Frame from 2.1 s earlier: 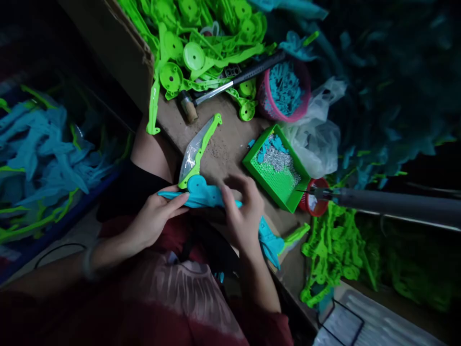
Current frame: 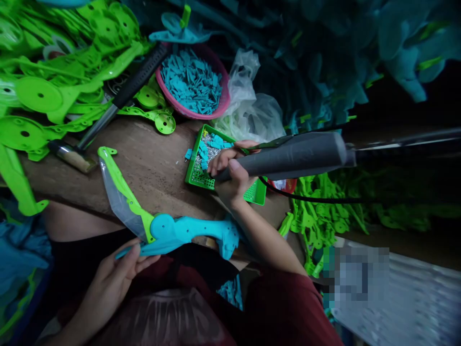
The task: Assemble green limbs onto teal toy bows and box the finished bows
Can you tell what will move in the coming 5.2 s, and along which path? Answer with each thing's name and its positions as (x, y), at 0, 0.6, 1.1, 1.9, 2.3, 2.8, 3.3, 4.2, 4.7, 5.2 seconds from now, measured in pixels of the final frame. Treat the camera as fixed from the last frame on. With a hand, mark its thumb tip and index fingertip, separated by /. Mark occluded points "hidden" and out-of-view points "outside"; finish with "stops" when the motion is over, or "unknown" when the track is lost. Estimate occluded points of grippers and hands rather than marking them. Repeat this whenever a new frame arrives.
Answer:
teal toy bow with green limbs: (227, 235) (217, 237) (193, 229) (228, 233) (228, 232) (171, 230) (196, 229) (226, 234) (198, 245) (155, 228)
gray electric screwdriver: (288, 157) (340, 256) (329, 215) (317, 171) (306, 167) (260, 282) (319, 260) (313, 178) hidden hidden
left hand: (137, 245)/(146, 238) (141, 244)/(149, 239) (139, 246)/(150, 237) (141, 246)/(148, 238) (141, 247)/(149, 238) (143, 246)/(157, 235) (142, 247)/(152, 239) (141, 247)/(149, 238) (138, 249)/(151, 257) (135, 249)/(146, 247)
right hand: (236, 156)/(228, 138) (270, 240)/(265, 204) unknown

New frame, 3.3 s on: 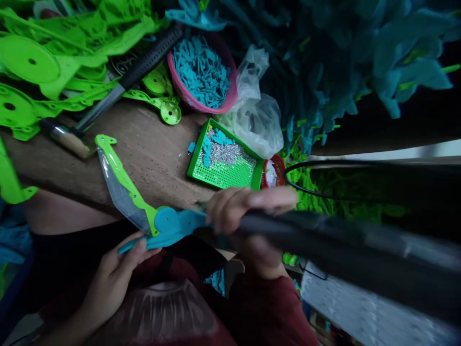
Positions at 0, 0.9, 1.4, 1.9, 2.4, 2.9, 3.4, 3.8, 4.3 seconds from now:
teal toy bow with green limbs: (196, 221) (225, 225) (205, 235) (159, 219) (243, 251) (243, 251) (241, 255) (228, 240) (229, 253)
gray electric screwdriver: hidden (321, 178) hidden hidden (384, 238) (398, 215) stops
left hand: (143, 238)/(151, 230) (142, 238)/(147, 229) (143, 240)/(154, 248) (140, 239)/(148, 237) (231, 270)/(250, 260) (237, 257)/(254, 246) (250, 266)/(256, 246) (232, 255)/(245, 242) (164, 262)/(174, 251)
right hand: (226, 213)/(228, 188) (277, 169)/(280, 160) (157, 343)/(160, 319) outside/(206, 274) (319, 215)/(318, 197) (270, 283)/(286, 280) (281, 287)/(292, 287) (270, 273)/(274, 270) (199, 195)/(205, 193)

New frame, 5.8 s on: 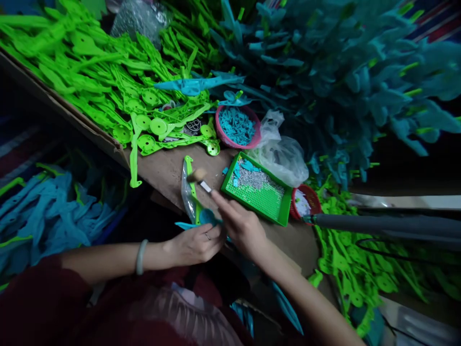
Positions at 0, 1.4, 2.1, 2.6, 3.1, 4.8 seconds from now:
teal toy bow with green limbs: (214, 223) (244, 249) (250, 249) (249, 247) (255, 248) (247, 255)
hammer with black handle: (220, 200) hidden (342, 311) (340, 325) (337, 342) (224, 162)
left hand: (218, 244)/(224, 238) (249, 270)/(265, 267) (251, 270)/(269, 270) (251, 265)/(267, 262) (254, 266)/(272, 264) (201, 234)/(201, 241)

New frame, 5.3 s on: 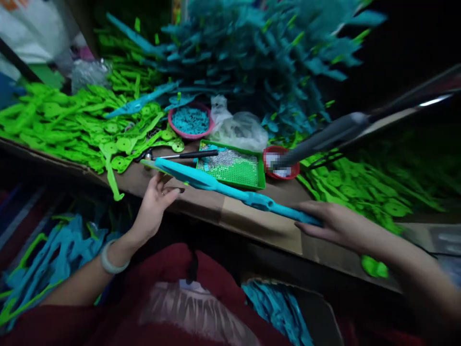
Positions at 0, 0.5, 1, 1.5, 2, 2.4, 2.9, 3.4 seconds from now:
teal toy bow with green limbs: (256, 200) (259, 203) (227, 207) (233, 207) (232, 205) (242, 211) (239, 210) (237, 209)
right hand: (293, 223)/(284, 215) (360, 244)/(347, 221) (303, 224)/(295, 220) (283, 167)/(280, 167) unknown

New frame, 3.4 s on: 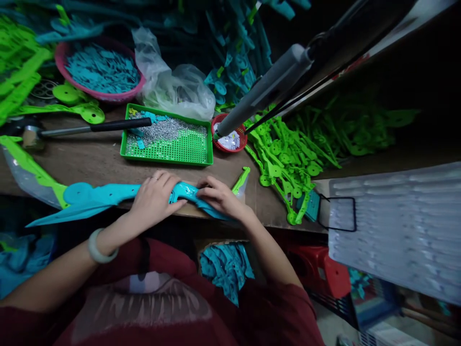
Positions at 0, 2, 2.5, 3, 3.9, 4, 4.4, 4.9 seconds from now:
teal bow half shell: hidden (254, 270) (277, 293) (257, 288) (151, 189) (154, 194) (151, 190) (147, 184)
right hand: (201, 200)/(195, 198) (264, 295)/(269, 297) (280, 336)/outside (293, 333)/(312, 329) (161, 188)/(155, 176) (158, 174)/(156, 171) unknown

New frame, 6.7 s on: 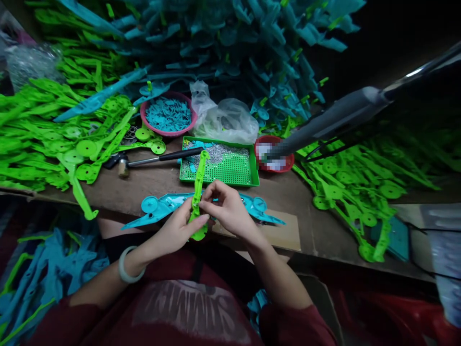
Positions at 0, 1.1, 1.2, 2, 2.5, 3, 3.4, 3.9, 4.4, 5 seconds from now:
green bow limb: (198, 192) (205, 192) (206, 192) (195, 195) (199, 177) (216, 192) (213, 193) (213, 189) (217, 191) (225, 188)
left hand: (209, 218)/(208, 201) (204, 204)/(209, 203) (205, 204)/(210, 206) (194, 204)/(204, 198) (197, 192)/(203, 183) (213, 204)/(220, 183) (214, 201)/(223, 197) (207, 201)/(213, 190) (212, 202)/(221, 193) (220, 201)/(232, 194)
right hand: (198, 204)/(207, 201) (205, 207)/(213, 204) (207, 204)/(214, 202) (213, 211)/(206, 205) (212, 210)/(203, 200) (230, 185)/(229, 189) (224, 189)/(225, 195) (215, 195)/(215, 191) (223, 195)/(219, 195) (224, 189)/(232, 186)

